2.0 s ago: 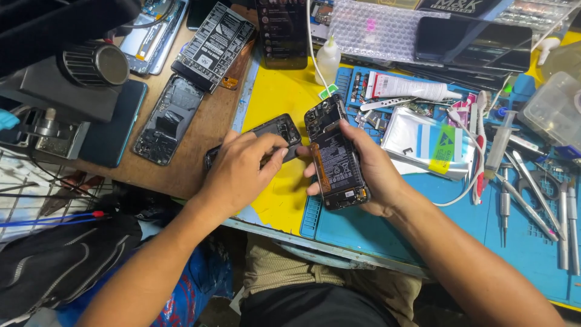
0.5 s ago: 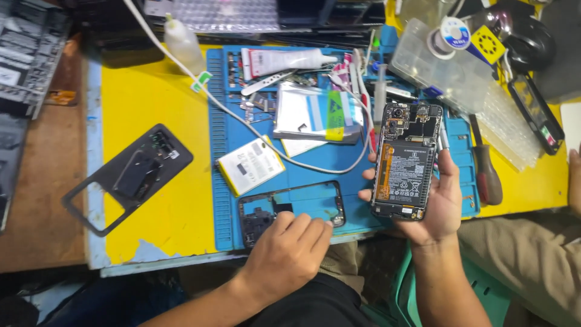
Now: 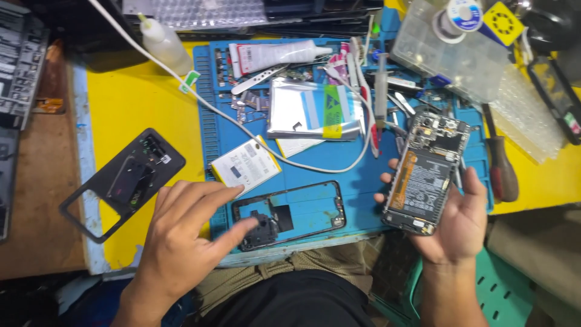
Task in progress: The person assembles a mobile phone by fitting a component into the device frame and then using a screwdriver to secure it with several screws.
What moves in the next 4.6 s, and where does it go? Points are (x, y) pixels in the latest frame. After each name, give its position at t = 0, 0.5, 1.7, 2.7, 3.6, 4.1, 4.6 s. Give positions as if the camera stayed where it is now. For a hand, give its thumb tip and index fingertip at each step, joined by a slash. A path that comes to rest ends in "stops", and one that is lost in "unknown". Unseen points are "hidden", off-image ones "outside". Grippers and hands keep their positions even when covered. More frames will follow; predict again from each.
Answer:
opened smartphone with exposed battery: (426, 173) (421, 167) (397, 181) (299, 237) (302, 229) (299, 234) (286, 283)
black phone mid-frame: (289, 215) (290, 213) (293, 228) (277, 238) (297, 230) (295, 234) (287, 280)
left hand: (254, 220)/(240, 191) (254, 255)/(243, 194) (278, 276)/(254, 206) (286, 294)/(278, 197) (282, 268)/(268, 231) (274, 258)/(265, 226) (275, 299)/(285, 272)
right hand: (471, 169)/(418, 145) (455, 172)/(404, 143) (427, 189)/(375, 167) (314, 266)/(305, 230) (312, 248)/(313, 227) (299, 251)/(306, 234) (310, 298)/(297, 257)

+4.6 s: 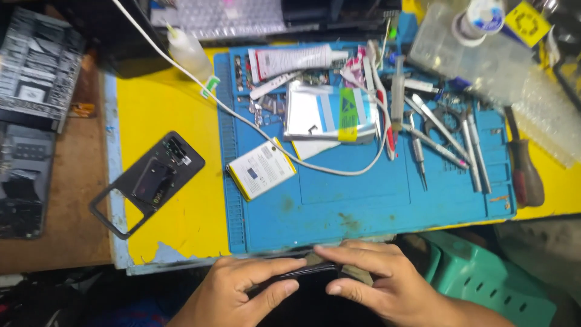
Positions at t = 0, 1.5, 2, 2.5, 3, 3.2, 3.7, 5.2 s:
opened smartphone with exposed battery: (307, 272) (278, 280) (272, 279) (269, 280) (267, 279) (265, 282) (266, 281) (364, 246)
black phone mid-frame: (307, 271) (278, 280) (272, 279) (269, 280) (267, 279) (265, 282) (266, 281) (364, 246)
left hand: (296, 287)/(305, 263) (280, 284)/(284, 270) (279, 283)/(278, 272) (280, 282)/(279, 274) (268, 281)/(271, 271) (274, 289)/(276, 279) (268, 284)/(270, 275) (333, 252)/(343, 235)
right hand: (330, 288)/(317, 248) (285, 297)/(284, 274) (281, 291)/(280, 272) (278, 290)/(279, 275) (279, 297)/(275, 274) (275, 295)/(273, 278) (277, 304)/(273, 276) (365, 260)/(378, 217)

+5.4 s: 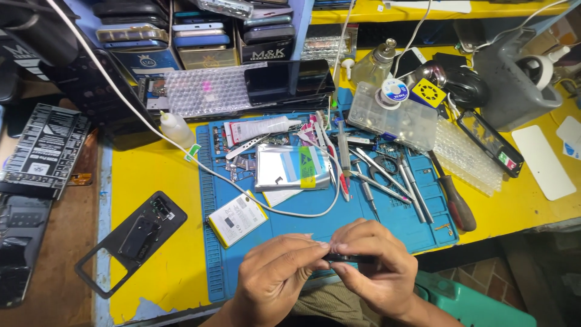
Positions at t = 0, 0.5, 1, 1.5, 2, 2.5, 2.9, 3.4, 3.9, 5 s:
opened smartphone with exposed battery: (338, 258) (344, 264) (342, 267) (333, 264) (335, 269) (336, 263) (292, 241) (297, 291) (297, 290) (301, 288)
black phone mid-frame: (338, 258) (344, 264) (342, 267) (333, 264) (335, 269) (336, 263) (292, 232) (297, 291) (300, 297) (305, 299)
left hand: (324, 262)/(323, 249) (326, 266)/(330, 258) (320, 267)/(327, 263) (315, 266)/(312, 257) (300, 267)/(315, 261) (317, 267)/(314, 255) (256, 259)/(252, 235) (285, 299)/(286, 281) (288, 310)/(294, 292) (287, 307)/(296, 299)
right hand: (336, 265)/(338, 251) (338, 268)/(347, 260) (338, 272)/(343, 264) (338, 270)/(344, 258) (324, 275)/(330, 263) (328, 268)/(334, 257) (337, 243)/(338, 232) (314, 305)/(308, 271) (321, 315)/(314, 286) (323, 314)/(317, 289)

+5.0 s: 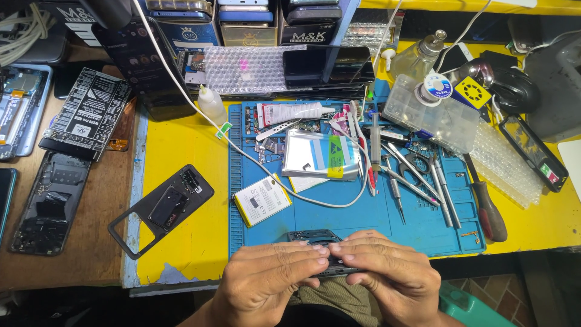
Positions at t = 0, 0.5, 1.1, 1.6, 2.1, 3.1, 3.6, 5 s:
opened smartphone with exposed battery: (327, 254) (328, 256) (301, 260) (291, 266) (288, 254) (285, 247) (284, 250) (323, 239)
black phone mid-frame: (330, 265) (329, 263) (301, 263) (291, 269) (288, 257) (285, 250) (284, 252) (328, 235)
left hand: (312, 271)/(323, 263) (316, 283)/(323, 257) (303, 269)/(305, 251) (302, 266)/(300, 258) (293, 258)/(289, 247) (279, 256)/(278, 246) (287, 262)/(283, 248) (318, 272)/(307, 207)
right hand: (347, 281)/(342, 258) (346, 279)/(342, 256) (308, 264)/(302, 244) (313, 267)/(293, 244) (295, 254)/(292, 231) (300, 246)/(297, 222) (305, 259)/(313, 225) (328, 271)/(319, 245)

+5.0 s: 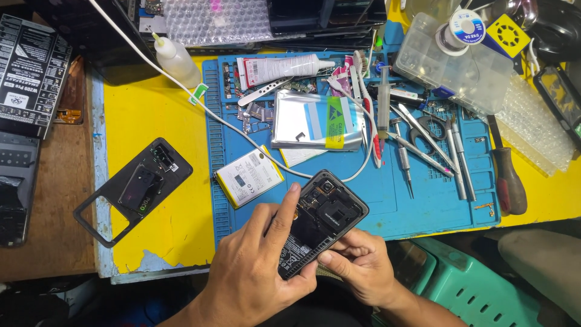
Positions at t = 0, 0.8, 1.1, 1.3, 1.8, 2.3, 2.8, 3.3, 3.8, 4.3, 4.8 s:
opened smartphone with exposed battery: (316, 223) (317, 219) (302, 240) (302, 253) (300, 261) (302, 264) (301, 267) (304, 268) (315, 269) (318, 257) (295, 239)
black phone mid-frame: (321, 218) (317, 216) (302, 244) (302, 258) (300, 265) (302, 269) (301, 271) (304, 271) (313, 274) (318, 262) (295, 243)
left hand: (310, 258)/(296, 189) (280, 241)/(272, 204) (266, 258)/(277, 240) (276, 287)/(295, 268) (307, 308)/(307, 290) (313, 316)/(312, 293) (310, 326)/(311, 300) outside/(316, 303) outside/(304, 284) (324, 326)/(317, 300) (305, 276)/(295, 256)
right hand: (321, 257)/(312, 227) (357, 220)/(359, 199) (332, 237)/(328, 219) (314, 275)/(311, 248) (314, 299)/(304, 279) (316, 302)/(303, 282) (318, 304)/(308, 282) (319, 307)/(309, 286) (332, 314)/(323, 289) (328, 318)/(324, 296) (308, 268)/(302, 246)

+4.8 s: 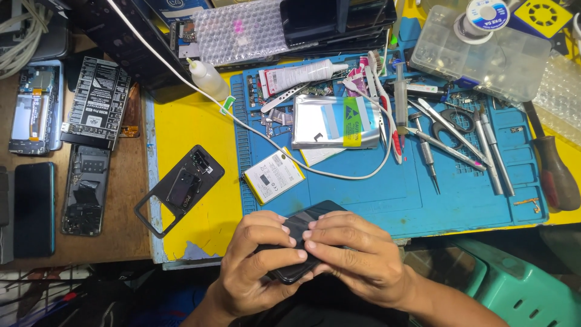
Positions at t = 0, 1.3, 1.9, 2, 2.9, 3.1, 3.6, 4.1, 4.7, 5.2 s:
opened smartphone with exposed battery: (301, 239) (301, 234) (296, 215) (293, 215) (342, 211) (355, 187) (351, 157) (349, 152) (339, 155) (350, 206)
black phone mid-frame: (301, 243) (301, 239) (296, 215) (293, 215) (342, 211) (355, 187) (351, 157) (349, 151) (339, 153) (349, 202)
left hand: (312, 275)/(301, 256) (292, 259)/(285, 247) (272, 211)/(259, 174) (275, 206)/(278, 182) (298, 229)/(307, 201) (322, 194)/(330, 170) (333, 162)/(332, 160) (326, 160)/(332, 156) (304, 146)/(309, 164) (292, 164)/(280, 122)
right hand: (315, 268)/(308, 246) (322, 254)/(323, 221) (344, 220)/(341, 206) (342, 227)/(337, 213) (371, 199)/(369, 206) (371, 160)/(365, 160) (360, 146)/(362, 149) (353, 155)/(350, 154) (357, 190)/(349, 153) (360, 226)/(365, 187)

